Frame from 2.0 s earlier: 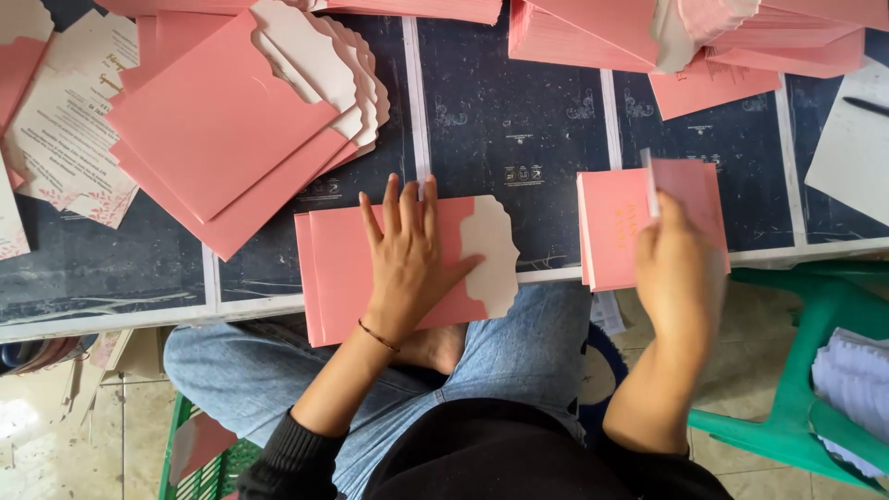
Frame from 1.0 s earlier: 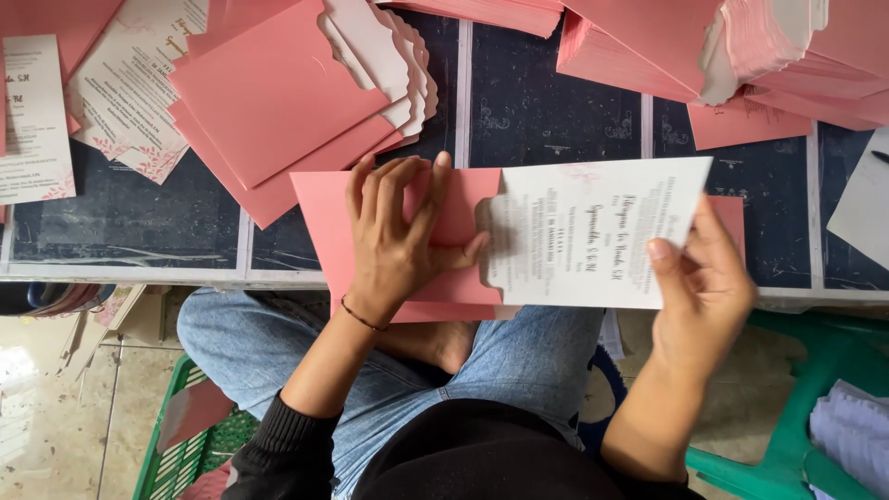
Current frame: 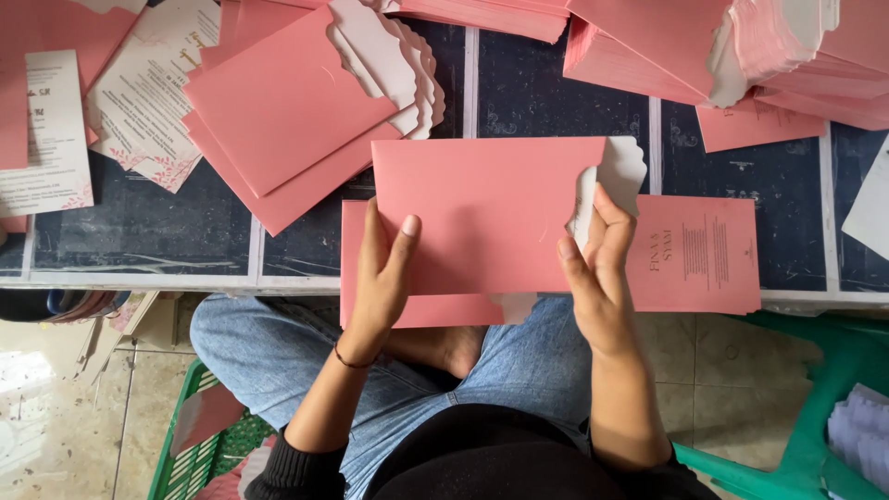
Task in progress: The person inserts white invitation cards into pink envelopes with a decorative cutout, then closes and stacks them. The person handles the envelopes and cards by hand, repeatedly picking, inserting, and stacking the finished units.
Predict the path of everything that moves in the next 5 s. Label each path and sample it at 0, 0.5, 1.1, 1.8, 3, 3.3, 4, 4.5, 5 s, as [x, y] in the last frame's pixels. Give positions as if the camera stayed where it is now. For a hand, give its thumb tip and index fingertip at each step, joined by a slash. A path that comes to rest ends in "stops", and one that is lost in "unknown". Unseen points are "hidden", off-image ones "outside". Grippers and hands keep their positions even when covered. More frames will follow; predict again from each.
pink envelope with scalloped flap: [500, 215] [296, 110] [295, 114] [295, 114] [295, 114] [295, 114] hidden hidden hidden
pink envelope with scalloped flap: [438, 308] [438, 308] [438, 308] [401, 236] [488, 213] [356, 144] [302, 109] stops
pink envelope with scalloped flap: hidden hidden hidden [434, 308] [434, 308] [434, 308] [434, 308] [428, 240] [405, 233]
white invitation card with pink back: [583, 211] [371, 71] hidden hidden hidden hidden hidden hidden hidden
white invitation card with pink back: [692, 254] [692, 254] [689, 211] [589, 225] [566, 208] [449, 120] hidden hidden hidden
white invitation card with pink back: hidden hidden hidden hidden [686, 245] [686, 245] [707, 217] [643, 180] [589, 220]
left hand: [417, 225]/[399, 187] [224, 155]/[213, 136] [490, 255]/[448, 180] [466, 221]/[430, 153] [393, 214]/[369, 169] [274, 183]/[274, 175] [493, 244]/[442, 179] [481, 225]/[449, 167] [468, 219]/[432, 150]
right hand: [561, 239]/[592, 182] [620, 246]/[687, 228] [712, 266]/[721, 216] [681, 245]/[724, 192] [549, 241]/[579, 189] [612, 226]/[647, 191] [710, 256]/[711, 224] [718, 218]/[768, 161] [653, 240]/[706, 173]

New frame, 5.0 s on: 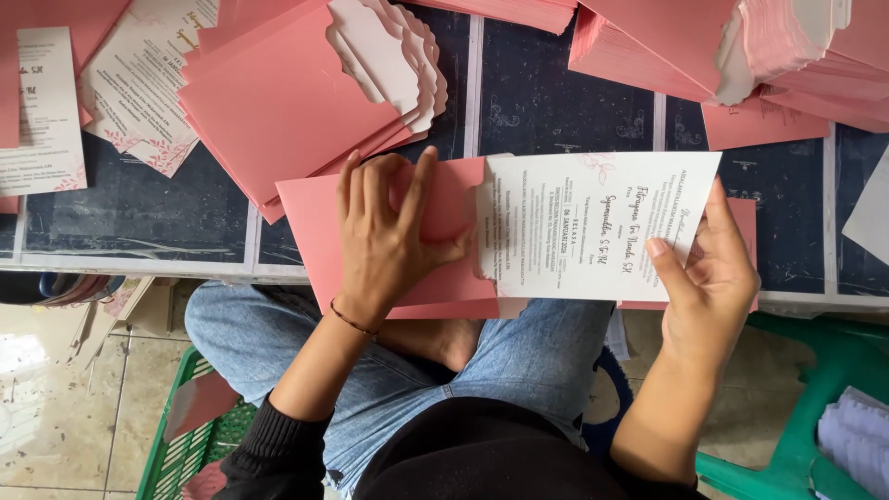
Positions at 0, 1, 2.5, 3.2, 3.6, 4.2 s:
pink envelope with scalloped flap: [403, 233] [493, 218] [298, 95] stops
pink envelope with scalloped flap: [438, 308] [438, 308] [426, 253] [404, 240] [398, 245] [523, 203]
white invitation card with pink back: [590, 226] [612, 217] hidden hidden hidden hidden
white invitation card with pink back: hidden [729, 260] [666, 212] [607, 214] [571, 232] [639, 215]
left hand: [467, 220]/[432, 149] [384, 212]/[371, 158] [474, 233]/[442, 171] [461, 223]/[426, 160] [477, 227]/[440, 160] [415, 208]/[352, 144]
right hand: [654, 248]/[711, 182] [632, 240]/[677, 192] [750, 257]/[757, 229] [672, 239]/[740, 186] [634, 250]/[686, 193] [644, 237]/[694, 180]

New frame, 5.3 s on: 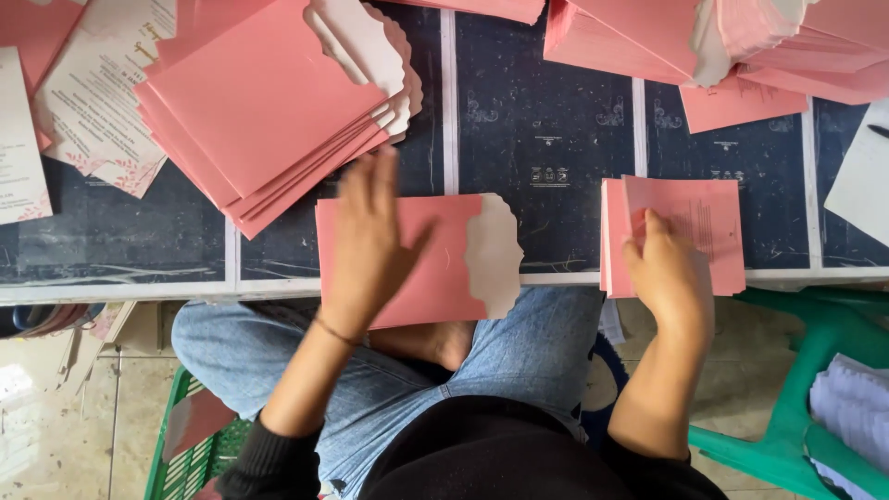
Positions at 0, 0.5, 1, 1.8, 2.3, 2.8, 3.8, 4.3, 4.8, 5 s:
pink envelope with scalloped flap: [420, 260] [404, 246] [384, 239] [399, 189] [475, 213] [267, 105] [283, 95] stops
pink envelope with scalloped flap: hidden hidden [403, 305] [403, 305] [403, 305] [403, 305] [415, 239] [399, 240] [414, 243] [417, 242]
white invitation card with pink back: [681, 233] [670, 177] [582, 226] [570, 195] [554, 212] hidden hidden hidden hidden hidden
white invitation card with pink back: hidden hidden hidden [683, 242] [683, 242] [683, 242] [616, 189] [591, 230] [557, 231] [525, 231]
left hand: [426, 220]/[378, 152] [453, 229]/[420, 172] [459, 221]/[418, 153] [312, 191]/[276, 155] [396, 207]/[354, 148] [205, 129]/[86, 110] [475, 223]/[439, 162] [467, 222]/[432, 155] [484, 228]/[453, 156] [492, 230]/[458, 154]
right hand: [632, 241]/[653, 220] [750, 228]/[812, 176] [647, 243]/[703, 184] [628, 213]/[681, 163] [517, 245]/[559, 172] [604, 240]/[668, 213] [672, 213]/[740, 162] [662, 242]/[718, 188] [602, 238]/[647, 182] [559, 236]/[592, 179]

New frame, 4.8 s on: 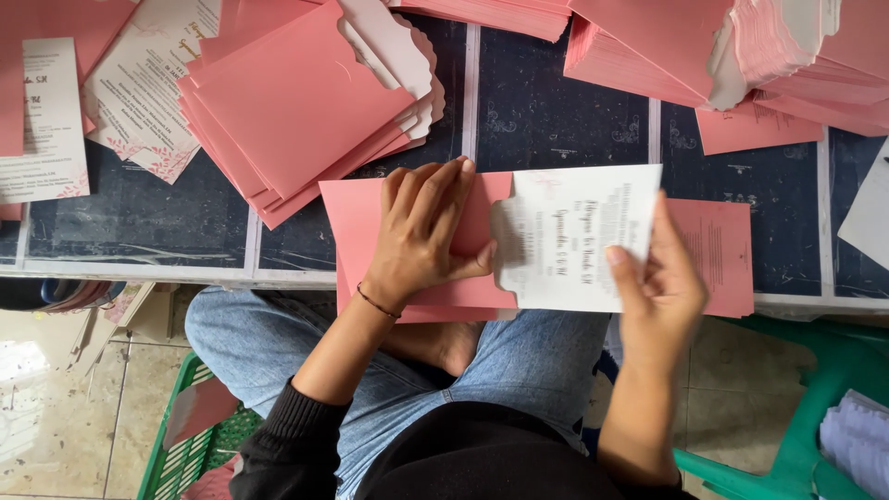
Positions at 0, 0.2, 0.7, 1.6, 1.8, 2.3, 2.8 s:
pink envelope with scalloped flap: [431, 243] [434, 242] [519, 214] [305, 101] stops
pink envelope with scalloped flap: [438, 315] [438, 315] [438, 315] [438, 315] [438, 315] [432, 259] [421, 240]
white invitation card with pink back: [569, 239] [538, 238] [594, 220] hidden hidden hidden hidden
white invitation card with pink back: [702, 257] [702, 257] [702, 257] [702, 257] [703, 246] [663, 213] [584, 227]
left hand: [496, 235]/[470, 163] [504, 237]/[476, 161] [432, 222]/[386, 166] [439, 224]/[406, 155] [491, 260]/[442, 179] [480, 244]/[440, 190] [472, 228]/[441, 175]
right hand: [612, 249]/[659, 196] [570, 246]/[605, 191] [576, 233]/[620, 179] [621, 255]/[662, 231] [651, 261]/[660, 226] [744, 246]/[784, 200] [650, 243]/[701, 192]

